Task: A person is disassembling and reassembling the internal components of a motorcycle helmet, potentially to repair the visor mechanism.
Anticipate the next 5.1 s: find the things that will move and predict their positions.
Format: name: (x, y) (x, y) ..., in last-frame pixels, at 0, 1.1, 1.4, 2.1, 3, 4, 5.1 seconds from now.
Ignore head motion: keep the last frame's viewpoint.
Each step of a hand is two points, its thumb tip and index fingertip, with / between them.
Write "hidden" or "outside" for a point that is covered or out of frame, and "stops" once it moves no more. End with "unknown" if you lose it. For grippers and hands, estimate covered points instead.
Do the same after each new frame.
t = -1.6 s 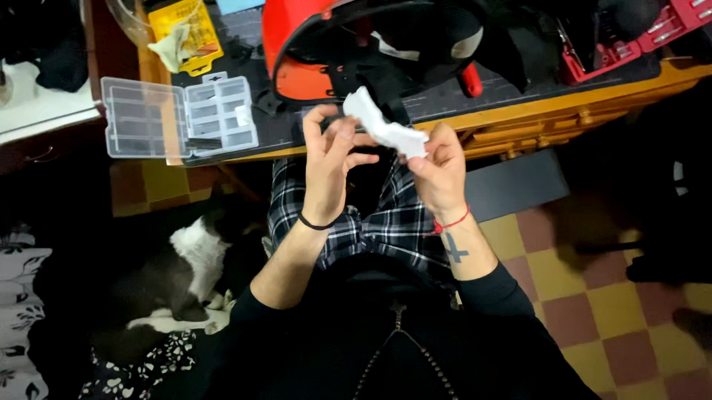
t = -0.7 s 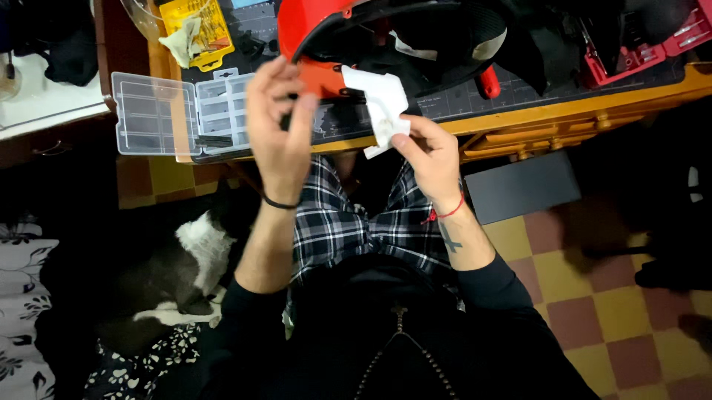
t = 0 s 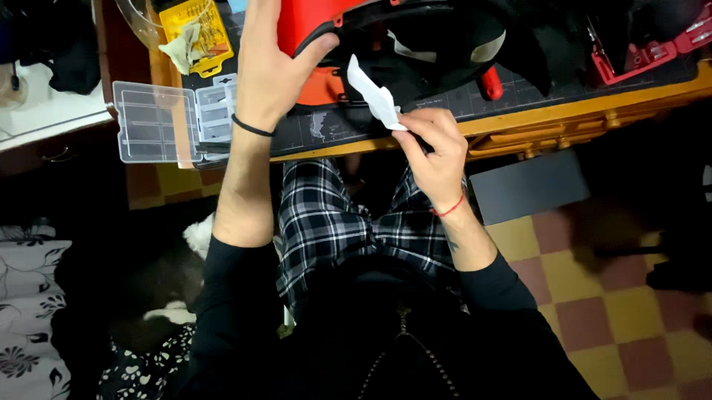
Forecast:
red and black motorcycle helmet: (387, 28) (358, 30) (353, 33) (347, 38) (349, 40) (381, 32) (413, 30)
white chin vent insert with black markings: (375, 96) (330, 97) (314, 103) (306, 99) (302, 106) (321, 101) (337, 71)
left hand: (335, 36)/outside (273, 67)/(247, 29) (262, 70)/(241, 37) (259, 77)/(247, 45) (264, 80)/(252, 42) (302, 61)/(275, 17) (352, 35)/outside
right hand: (396, 127)/(397, 121) (353, 108)/(342, 100) (332, 115)/(323, 109) (323, 120)/(312, 108) (324, 123)/(312, 113) (383, 123)/(380, 108) (321, 108)/(313, 94)

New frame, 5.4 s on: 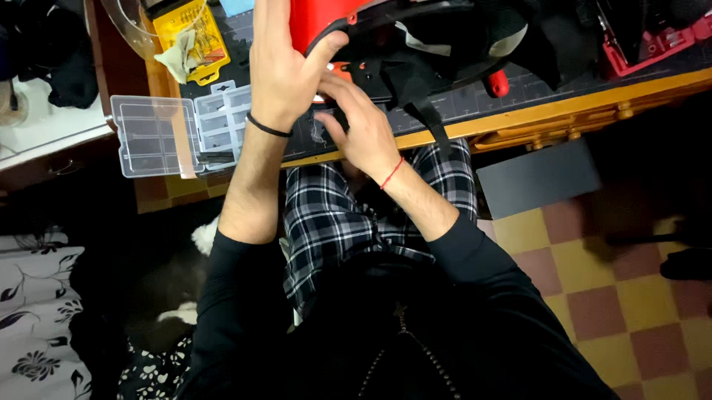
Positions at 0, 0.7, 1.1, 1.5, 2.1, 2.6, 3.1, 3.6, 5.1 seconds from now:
red and black motorcycle helmet: (406, 24) (399, 23) (396, 9) stops
white chin vent insert with black markings: (329, 82) (319, 84) stops
curved black plastic chin guard liner: (543, 50) (543, 50) (543, 50) (543, 50) (543, 50) (543, 50) (562, 24) (630, 48) (402, 147)
left hand: (341, 30)/outside (353, 48)/outside (349, 99)/(336, 63) (448, 152)/(462, 141) (534, 138)/(547, 119) (529, 129)/(534, 119) (530, 128)/(533, 119) (532, 141)/(548, 124) (371, 158)/(376, 163)
right hand: (317, 114)/(315, 86) (373, 114)/(375, 90) (475, 118)/(476, 108) (566, 122)/(572, 108) (581, 82)/(616, 52) (553, 66)/(590, 45) (575, 62)/(616, 47) (688, 96)/(620, 75) (432, 160)/(425, 135)

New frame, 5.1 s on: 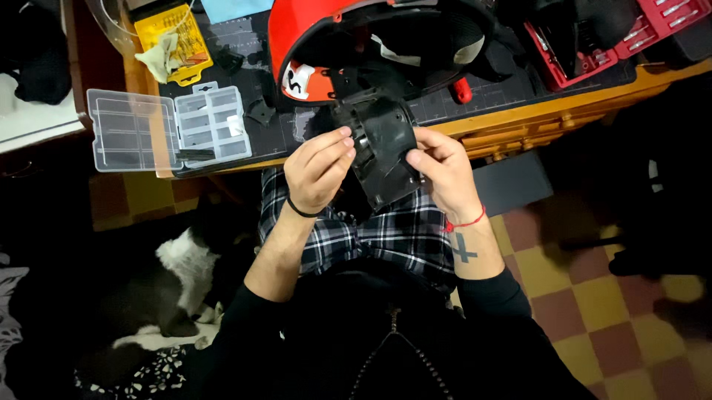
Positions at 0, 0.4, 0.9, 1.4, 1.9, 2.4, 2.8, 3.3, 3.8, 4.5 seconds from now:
red and black motorcycle helmet: (378, 33) (378, 33) (378, 33) (378, 33) (378, 33) (374, 38) (371, 38) (356, 44) (352, 51) (346, 59)
curved black plastic chin guard liner: (380, 144) (389, 159) (356, 110) (357, 105) (400, 91) (436, 103) (443, 101) (470, 87) (469, 75) (479, 63)
left hand: (354, 146)/(359, 151) (343, 140)/(350, 143) (344, 135)/(331, 139) (365, 145)/(348, 145) (343, 125)/(340, 126) (366, 35)/outside (343, 29)/outside (282, 44)/(241, 12) (268, 68)/(246, 36) (264, 100)/(243, 60)
right hand: (409, 152)/(402, 131) (447, 136)/(414, 124) (381, 168)/(390, 129) (357, 159)/(361, 139) (399, 138)/(401, 134) (443, 144)/(437, 140) (454, 141)/(453, 139) (461, 132)/(462, 130) (455, 124)/(460, 128) (475, 102)/(475, 104)

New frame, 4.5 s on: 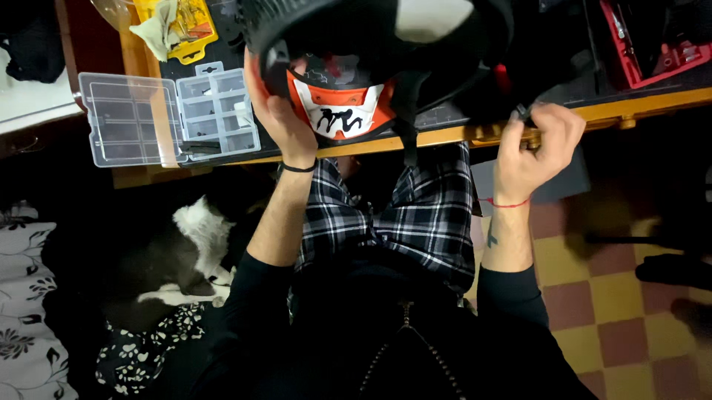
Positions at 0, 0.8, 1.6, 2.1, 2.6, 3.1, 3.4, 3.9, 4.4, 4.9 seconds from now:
red and black motorcycle helmet: (373, 39) (337, 28) (322, 38) (322, 36) (329, 41) (321, 37) (327, 39) (351, 36) (315, 35) (310, 33)
white chin vent insert with black markings: (340, 119) (340, 119) (340, 119) (300, 114) (276, 74) (348, 86) (397, 145) (387, 161) (305, 105) (305, 111)
curved black plastic chin guard liner: (540, 67) (547, 50) (486, 49) stops
left hand: (272, 103)/(249, 46) (264, 90)/(245, 38) (260, 101)/(235, 57) (265, 119)/(233, 72) (276, 106)/(239, 69) (273, 114)/(235, 64) (275, 130)/(237, 74) (278, 140)/(239, 83) (269, 128)/(234, 79) (250, 117)/(231, 74)
right hand: (526, 110)/(525, 115) (532, 79)/(515, 69) (402, 113)/(393, 113) (314, 140)/(313, 112) (333, 95)/(322, 80) (401, 120)/(396, 80) (437, 178)/(431, 131) (423, 200)/(414, 166) (312, 130)/(316, 107) (306, 135)/(310, 114)

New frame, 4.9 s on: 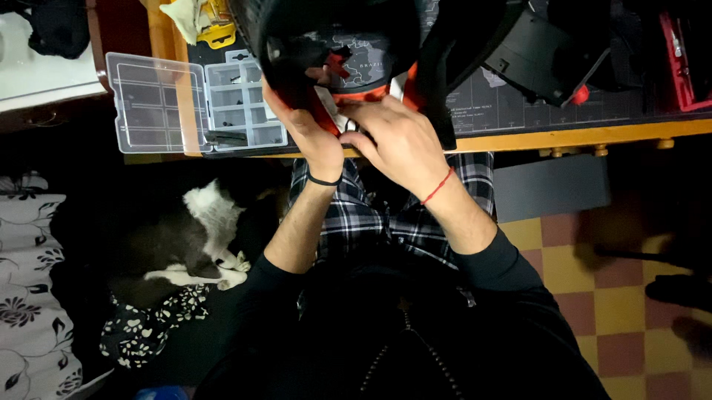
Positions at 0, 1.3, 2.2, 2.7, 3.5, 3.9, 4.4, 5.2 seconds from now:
red and black motorcycle helmet: (362, 33) (377, 40) (387, 26) (396, 22) (416, 10) (416, 10) (416, 12) (413, 17)
white chin vent insert with black markings: (352, 118) (369, 117) (373, 125) stops
left hand: (289, 118)/(270, 68) (307, 105)/(282, 51) (315, 70)/(290, 37) (323, 68)/(295, 33) (331, 67)/(294, 24) (329, 66)/(285, 20) (340, 70)/(292, 16) (320, 56)/outside
right hand: (343, 138)/(349, 117) (377, 151)/(388, 127) (510, 96)/(524, 93) (475, 111)/(471, 101) (346, 60)/(344, 36) (329, 83)/(345, 37) (311, 59)/(354, 50) (362, 69)/(337, 36)

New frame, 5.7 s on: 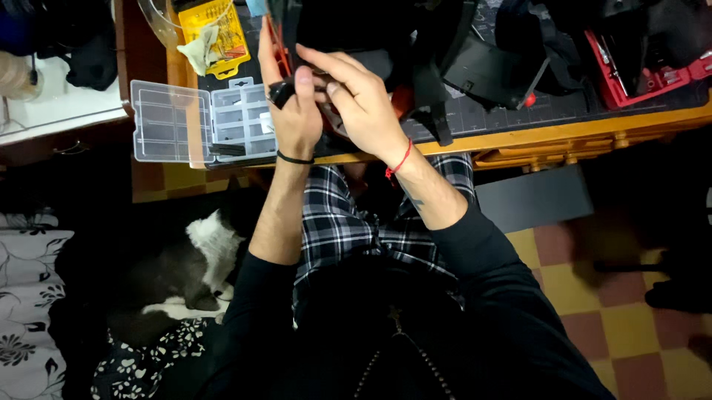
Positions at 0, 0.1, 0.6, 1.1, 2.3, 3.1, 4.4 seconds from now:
red and black motorcycle helmet: (367, 33) (362, 36) (341, 29) (333, 34) (344, 53) (350, 46) (350, 43)
curved black plastic chin guard liner: (493, 72) (493, 72) (493, 72) (518, 54) (413, 105) (374, 81) (524, 66)
left hand: (302, 72)/(265, 23) (298, 69)/(264, 25) (289, 71)/(261, 32) (285, 82)/(251, 48) (288, 81)/(264, 55) (294, 79)/(258, 42) (298, 78)/(259, 40)
right hand: (333, 85)/(302, 52) (333, 94)/(308, 57) (544, 98)/(581, 73) (528, 92)/(536, 90) (454, 142)/(453, 128) (353, 134)/(342, 134) (521, 106)/(540, 95)

